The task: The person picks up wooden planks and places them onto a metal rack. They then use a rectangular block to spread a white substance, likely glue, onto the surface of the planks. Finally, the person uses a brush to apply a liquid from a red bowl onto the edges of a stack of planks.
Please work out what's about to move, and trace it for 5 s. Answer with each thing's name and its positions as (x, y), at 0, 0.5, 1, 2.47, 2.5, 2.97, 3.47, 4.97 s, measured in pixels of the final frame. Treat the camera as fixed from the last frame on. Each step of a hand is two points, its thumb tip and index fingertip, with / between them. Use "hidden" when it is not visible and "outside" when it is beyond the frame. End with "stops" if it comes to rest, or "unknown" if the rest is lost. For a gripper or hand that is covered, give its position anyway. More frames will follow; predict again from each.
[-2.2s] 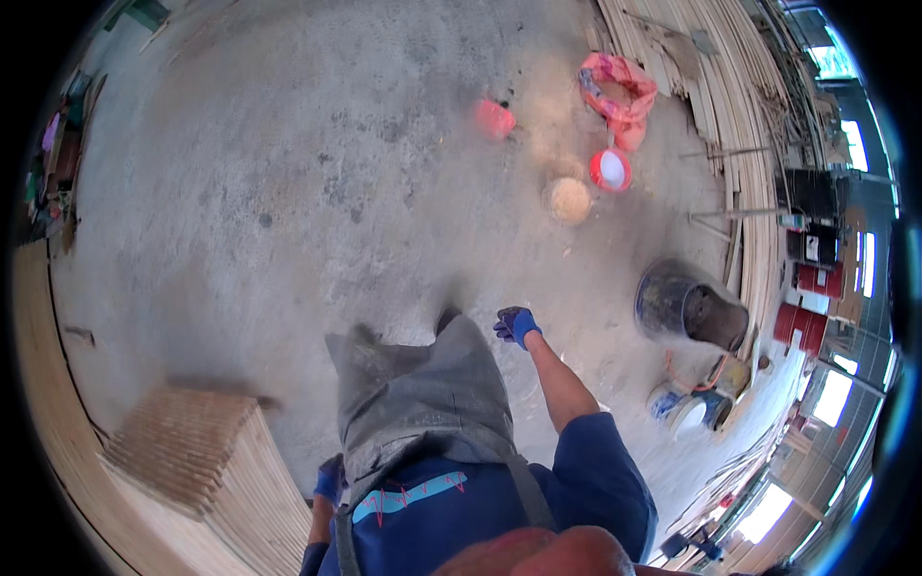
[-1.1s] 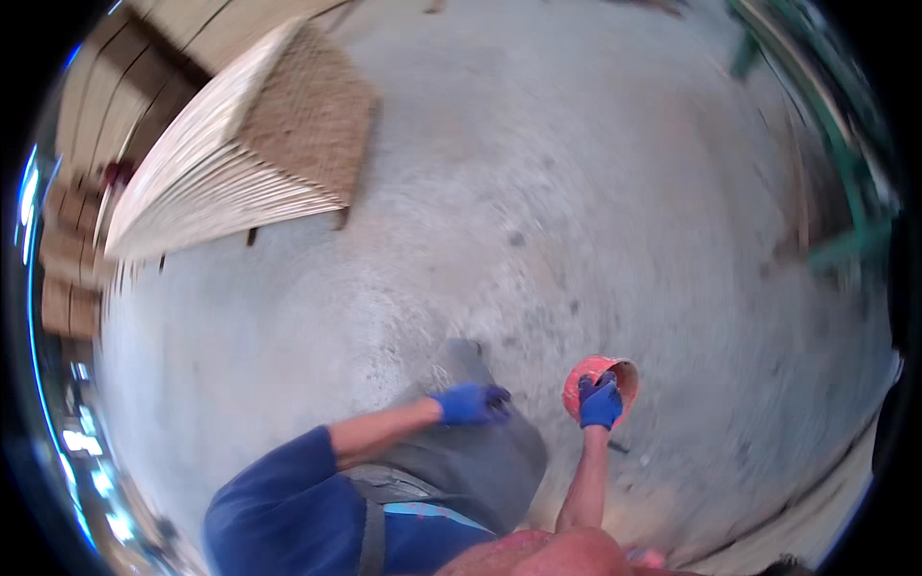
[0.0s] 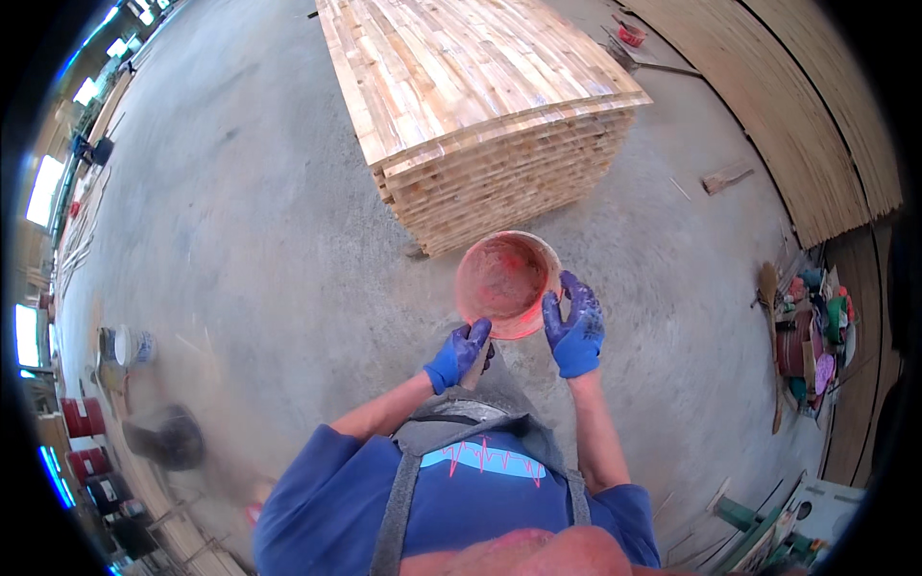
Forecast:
red scoop bowl with wooden handle: (507, 285) (461, 229) (375, 318) (366, 391) (374, 407) (373, 490) hidden (344, 491)
left hand: (486, 322)/(488, 343) (452, 268)/(469, 285) (398, 330)/(409, 335) (395, 389)/(407, 370) (397, 403)/(409, 384) (433, 542)/(429, 538) outside outside
right hand: (551, 298)/(568, 278) (544, 214)/(547, 196) (515, 125)/(505, 110) (442, 349)/(439, 350) (430, 376)/(432, 376) (362, 486)/(367, 484) (380, 533)/(380, 531) (409, 538)/(411, 529)

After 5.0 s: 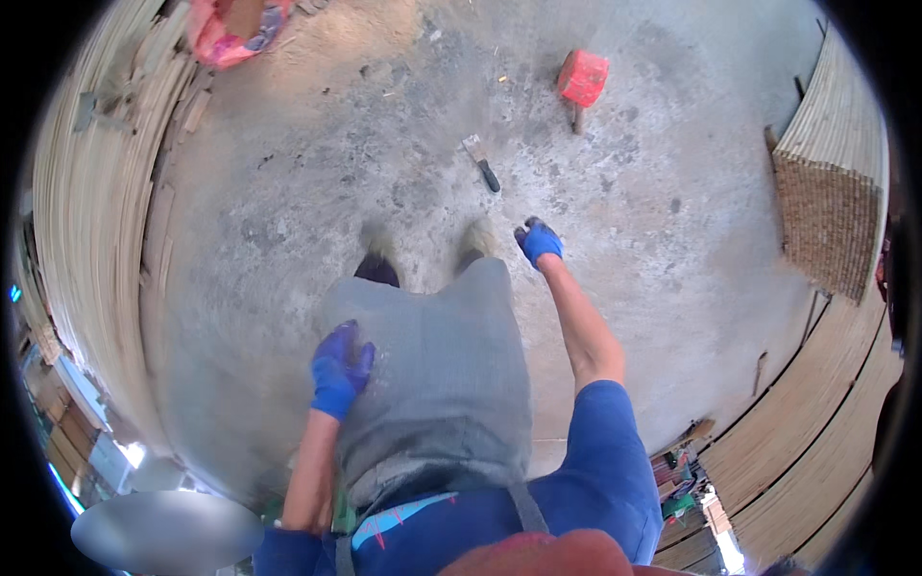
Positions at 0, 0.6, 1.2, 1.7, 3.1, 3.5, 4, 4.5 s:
red scoop bowl with wooden handle: (582, 79) (582, 79) (582, 79) (560, 55) outside hidden hidden hidden
putty knife with black handle: (483, 164) (496, 181) (645, 129) (620, 132) hidden hidden hidden hidden
left hand: (367, 349)/(353, 329) (402, 223)/(398, 204) (548, 133)/(530, 136) (533, 98)/(537, 104) outside unknown
right hand: (519, 233)/(530, 225) (499, 192)/(504, 193) (641, 159)/(631, 158) (620, 160)/(618, 153) unknown

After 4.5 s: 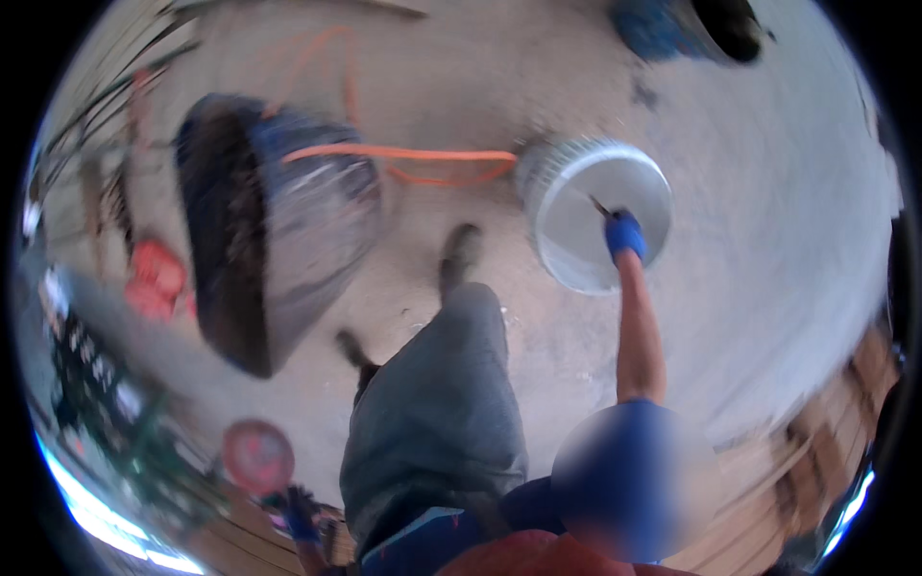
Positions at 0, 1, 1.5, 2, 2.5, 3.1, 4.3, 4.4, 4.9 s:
red scoop bowl with wooden handle: (258, 456) outside hidden hidden hidden hidden hidden hidden hidden
putty knife with black handle: (602, 209) outside outside hidden hidden hidden hidden hidden hidden
left hand: (290, 479)/(300, 481) outside outside unknown
right hand: (616, 220)/(618, 219) outside outside unknown

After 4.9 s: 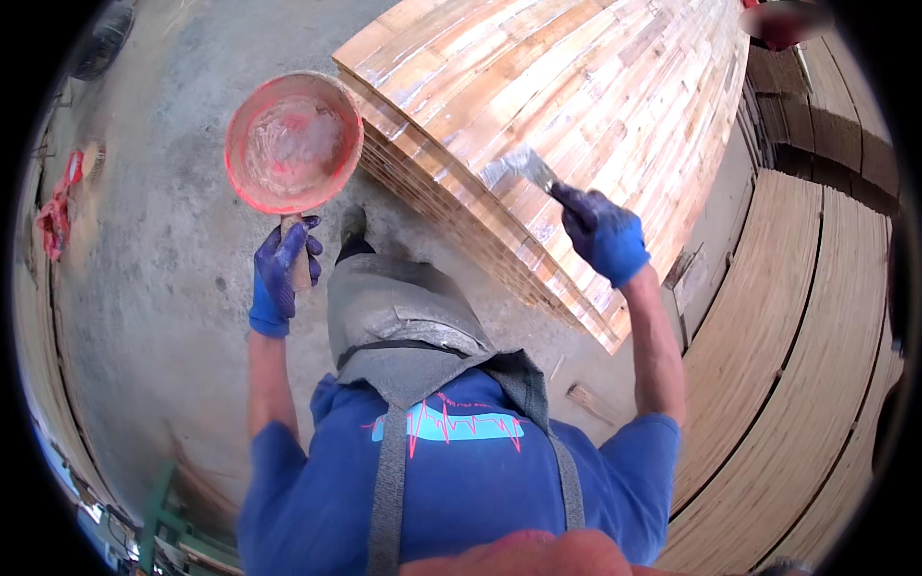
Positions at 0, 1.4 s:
red scoop bowl with wooden handle: (292, 144) (278, 183)
putty knife with black handle: (545, 177) (507, 189)
left hand: (298, 226)/(314, 223) (286, 258)/(300, 253)
right hand: (571, 214)/(561, 191) (538, 214)/(525, 200)

